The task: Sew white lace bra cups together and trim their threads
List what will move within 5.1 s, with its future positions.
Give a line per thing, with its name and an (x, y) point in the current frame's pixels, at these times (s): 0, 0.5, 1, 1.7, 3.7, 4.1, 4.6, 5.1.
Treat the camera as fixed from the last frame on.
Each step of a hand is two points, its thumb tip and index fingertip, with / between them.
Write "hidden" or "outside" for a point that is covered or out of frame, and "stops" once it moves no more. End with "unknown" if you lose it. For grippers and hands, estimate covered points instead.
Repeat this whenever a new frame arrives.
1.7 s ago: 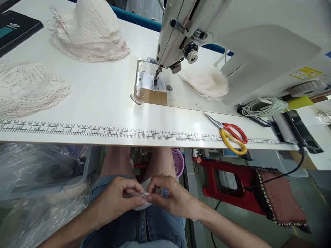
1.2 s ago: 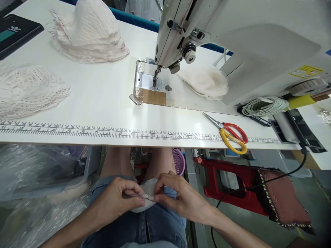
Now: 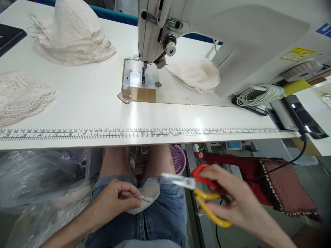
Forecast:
red and yellow scissors: (199, 189) (174, 201) (173, 200) (172, 200) (200, 89) stops
white lined lace bra cup: (146, 195) (146, 193) (145, 193) (145, 192) (73, 33) (83, 35) (76, 36) (76, 36)
left hand: (144, 202)/(143, 203) (143, 203)/(145, 204) (143, 202)/(144, 204) (144, 201)/(144, 202) outside (60, 27)/(56, 18) (0, 89)/(11, 99) outside
right hand: (203, 198)/(196, 179) (182, 207)/(173, 192) (180, 205)/(172, 190) (175, 209)/(172, 192) outside (82, 10)/(86, 9) (37, 79)/(30, 82) (31, 92)/(12, 80)

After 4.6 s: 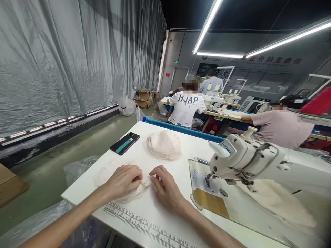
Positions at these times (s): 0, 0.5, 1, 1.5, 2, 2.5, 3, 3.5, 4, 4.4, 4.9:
white lace cup piece: (129, 186) (130, 182) (133, 184) (132, 183) (129, 166) (169, 201) (181, 211) (186, 203) (191, 195) stops
white lace cup piece: hidden hidden hidden hidden (159, 179) outside outside stops
sheer white mesh lining: hidden hidden hidden hidden hidden hidden hidden hidden (260, 194) (264, 197) (291, 208)
left hand: (138, 180)/(138, 187) (133, 165)/(133, 171) (136, 184)/(132, 188) (137, 175)/(127, 179) (126, 150)/(131, 151) (202, 223)/(196, 199) (189, 226)/(203, 226) unknown
right hand: (154, 177)/(150, 178) (148, 185)/(146, 177) (146, 179)/(144, 184) (145, 177)/(143, 179) (204, 178)/(193, 179) outside outside (277, 246)/(265, 229) (266, 201)/(265, 197) (274, 202)/(271, 205) (321, 217)/(318, 221)

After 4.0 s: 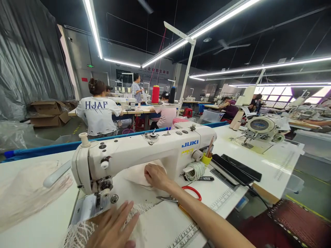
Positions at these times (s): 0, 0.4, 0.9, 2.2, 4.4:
sheer white mesh lining: (141, 174) (143, 175) (151, 173) outside outside
left hand: (131, 241)/(141, 218) (141, 197)/(147, 189) (146, 187)/(150, 182) outside (118, 224)/(119, 231)
right hand: (143, 177)/(144, 174) (148, 174)/(147, 177) (159, 169)/(158, 174) (148, 243)/outside outside

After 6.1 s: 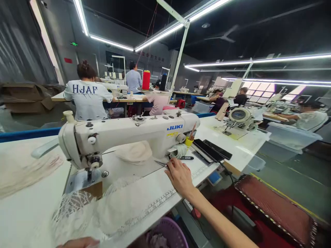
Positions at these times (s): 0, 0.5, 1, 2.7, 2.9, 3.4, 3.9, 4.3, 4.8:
red and yellow scissors: (168, 166) (177, 170) stops
white lace cup piece: (120, 205) (120, 205) (120, 205) (120, 205) (120, 205) (136, 175) (141, 174) stops
sheer white mesh lining: hidden outside outside outside (28, 245) (60, 228) (54, 227) (64, 220) (67, 221)
right hand: (166, 171)/(166, 169) outside outside outside (80, 204)/(89, 216) (125, 175)/(125, 172) (79, 191)/(78, 187) (89, 185)/(81, 189) (88, 190)/(80, 193)

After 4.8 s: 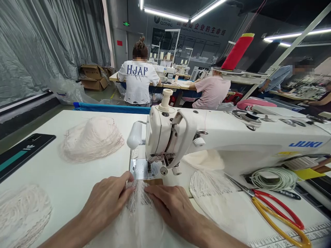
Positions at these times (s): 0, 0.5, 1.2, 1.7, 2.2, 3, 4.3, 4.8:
white lace cup piece: (139, 209) (139, 209) (137, 208) (148, 192) stops
sheer white mesh lining: (136, 222) (137, 222) (136, 222) (148, 205) (149, 202) (153, 199) stops
left hand: (129, 185)/(130, 187) (130, 183)/(141, 181) (137, 187)/(144, 191) (145, 177)/(147, 181) (146, 173)/(148, 181) (149, 192)/(147, 200) (151, 208)/(153, 217) (152, 214)/(154, 216)
right hand: (154, 193)/(145, 191) (157, 194)/(145, 190) (142, 216)/(146, 203) (159, 186)/(156, 182) (161, 184)/(156, 180) (164, 192)/(165, 203) (167, 208)/(167, 217) (165, 229)/(173, 231)

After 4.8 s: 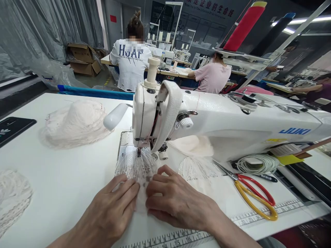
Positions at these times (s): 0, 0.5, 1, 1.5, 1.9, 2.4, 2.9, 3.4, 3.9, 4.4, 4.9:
white lace cup piece: (138, 174) (138, 174) (136, 170) (134, 156) (134, 155) (134, 153) (133, 152) (130, 147) (114, 211) outside hidden
sheer white mesh lining: (140, 185) (140, 183) (138, 176) (135, 160) (135, 159) (134, 157) (134, 155) (130, 150) (113, 219) outside hidden
left hand: (137, 196)/(140, 198) (138, 204)/(144, 200) (150, 206)/(141, 202) (140, 170)/(144, 167) (143, 166)/(144, 162) (145, 172)/(142, 168) (138, 169)/(137, 173) (134, 162)/(138, 155) (100, 212)/(115, 207) (98, 233)/(89, 241) unknown
right hand: (149, 209)/(158, 211) (149, 211)/(158, 213) (140, 210)/(148, 188) (137, 183)/(142, 157) (137, 175)/(141, 150) (138, 188)/(142, 165) (141, 188)/(143, 169) (142, 178)/(144, 164) (127, 205)/(135, 178) (115, 220)/(123, 222) unknown

